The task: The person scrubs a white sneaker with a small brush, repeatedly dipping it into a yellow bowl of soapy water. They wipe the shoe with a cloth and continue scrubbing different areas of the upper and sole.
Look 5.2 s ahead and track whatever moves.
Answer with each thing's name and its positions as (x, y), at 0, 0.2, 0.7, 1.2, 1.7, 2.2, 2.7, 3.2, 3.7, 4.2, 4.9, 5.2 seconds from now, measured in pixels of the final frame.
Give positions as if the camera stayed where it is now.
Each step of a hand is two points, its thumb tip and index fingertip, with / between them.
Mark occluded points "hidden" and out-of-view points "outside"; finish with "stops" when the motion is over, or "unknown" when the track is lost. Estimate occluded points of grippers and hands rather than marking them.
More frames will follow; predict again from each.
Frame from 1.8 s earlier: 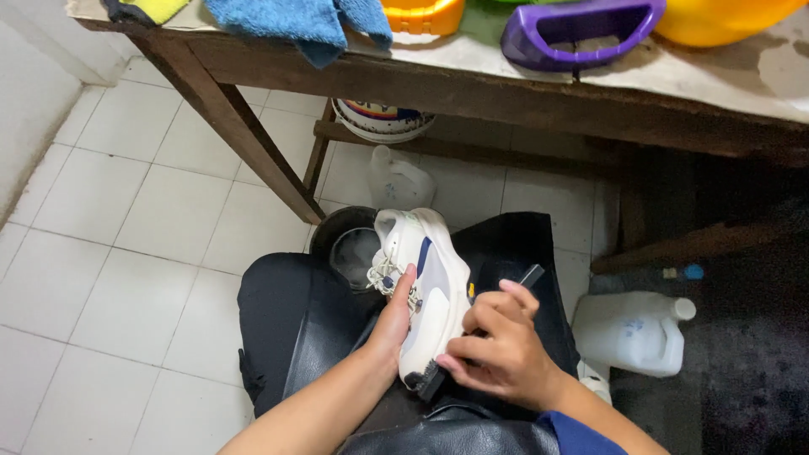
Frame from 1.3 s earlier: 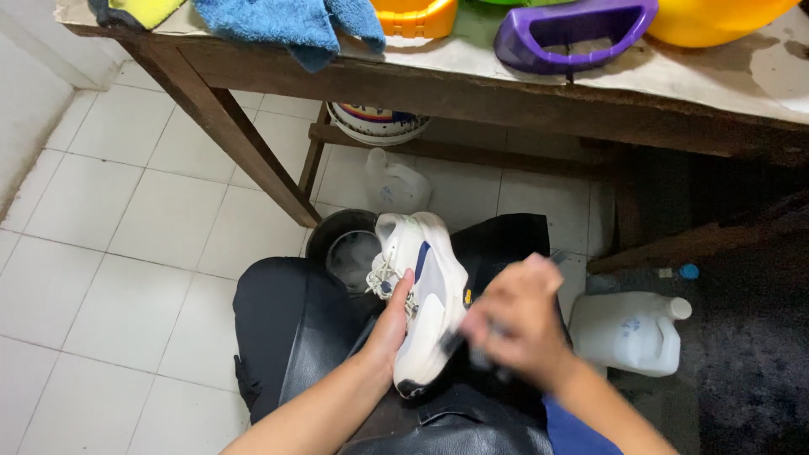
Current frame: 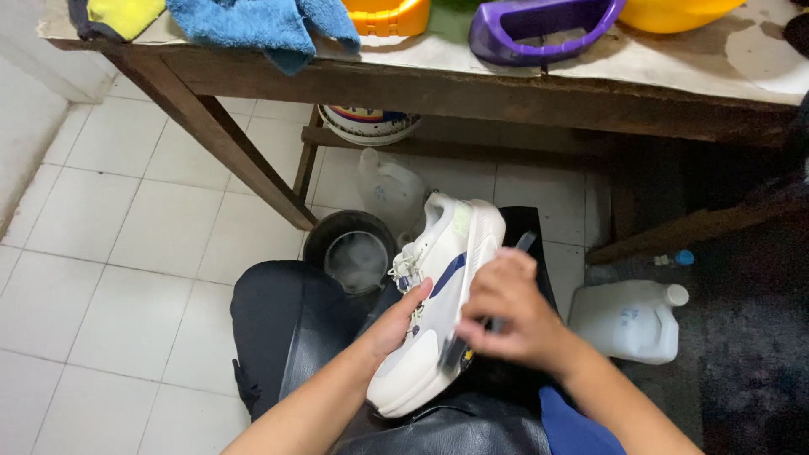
small black brush: (489, 302) (504, 279) (525, 269) (497, 309) (533, 254) (510, 272) (513, 260) (546, 236) (507, 273) (531, 278) (518, 291) (526, 295)
left hand: (438, 267)/(464, 299) (433, 275)/(460, 297) (449, 277)/(464, 306) (447, 277)/(462, 307) (446, 275)/(462, 305) (447, 276)/(462, 304) (442, 275)/(458, 304) (444, 277)/(459, 303) (442, 275)/(456, 299) (446, 280)/(459, 305) stops
right hand: (457, 319)/(474, 318) (473, 292)/(486, 293) (487, 290)/(501, 298) (470, 307)/(488, 316) (496, 267)/(508, 273) (477, 280)/(497, 288) (480, 263)/(502, 274) (502, 241)/(518, 256) (480, 263)/(502, 277) (499, 270)/(519, 288) (484, 286)/(506, 304) (489, 291)/(511, 312)

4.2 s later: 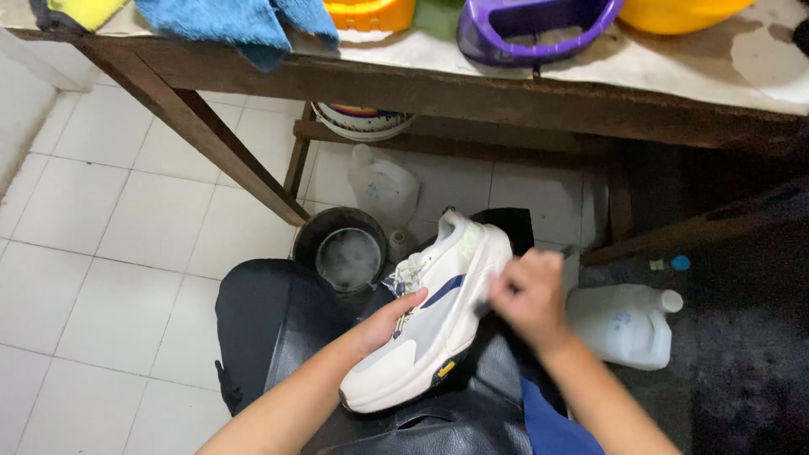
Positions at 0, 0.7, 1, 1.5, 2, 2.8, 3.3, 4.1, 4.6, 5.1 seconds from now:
small black brush: (522, 281) (508, 294) (516, 299) (514, 309) (519, 298) (523, 288) (511, 310) (502, 316) (529, 279) (504, 279)
right hand: (489, 272)/(510, 291) (473, 288)/(496, 306) (478, 294)/(500, 316) (478, 300)/(499, 328) (484, 285)/(502, 310) (492, 277)/(506, 304) (486, 286)/(501, 314) (483, 287)/(495, 313) (497, 262)/(513, 287) (466, 280)/(489, 299)

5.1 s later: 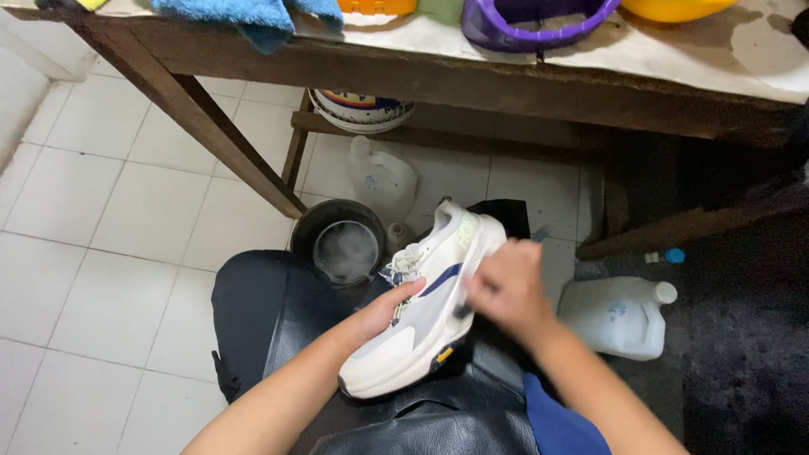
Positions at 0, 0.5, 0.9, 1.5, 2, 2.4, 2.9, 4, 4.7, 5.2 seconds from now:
small black brush: (503, 273) (493, 290) (495, 282) (499, 296) (514, 287) (501, 310) (508, 299) (524, 278) (536, 271) (550, 240)
left hand: (433, 277)/(445, 302) (431, 275)/(445, 299) (431, 274)/(443, 297) (430, 276)/(443, 296) (426, 280)/(442, 297) (427, 279)/(440, 298) (429, 280)/(440, 301) (427, 277)/(438, 301) (426, 284)/(438, 311) (425, 290)/(435, 315)
right hand: (466, 274)/(488, 293) (451, 288)/(477, 301) (458, 276)/(482, 294) (467, 279)/(483, 297) (481, 271)/(498, 291) (466, 292)/(485, 313) (469, 289)/(487, 311) (490, 264)/(500, 284) (495, 258)/(517, 281) (507, 238)/(527, 258)

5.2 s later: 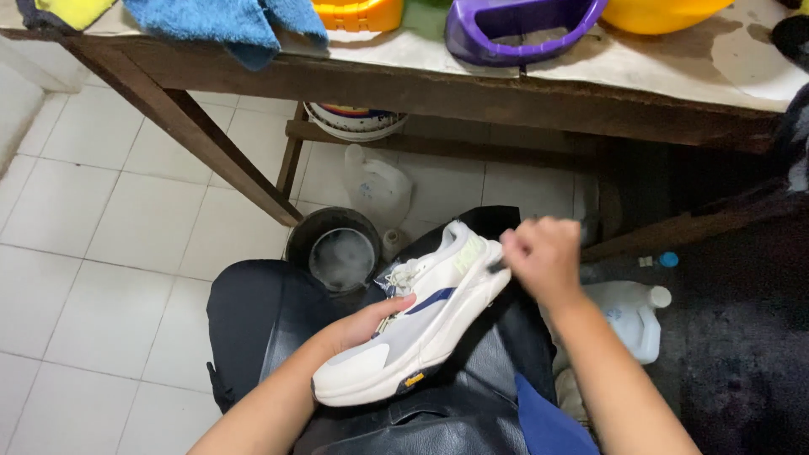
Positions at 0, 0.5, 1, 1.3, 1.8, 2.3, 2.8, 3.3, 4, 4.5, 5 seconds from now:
small black brush: (541, 248) (491, 283) (536, 245) (532, 245) (485, 291) (554, 261) (539, 271) (531, 280) (530, 276) (558, 249) (532, 250)
right hand: (499, 246)/(519, 265) (464, 275)/(487, 290) (495, 238)/(512, 254) (495, 235)/(511, 253) (455, 278)/(472, 296) (513, 250)/(529, 272) (510, 262)/(522, 290) (509, 258)/(520, 290) (504, 261)/(516, 292) (522, 237)/(537, 258) (497, 247)/(517, 264)

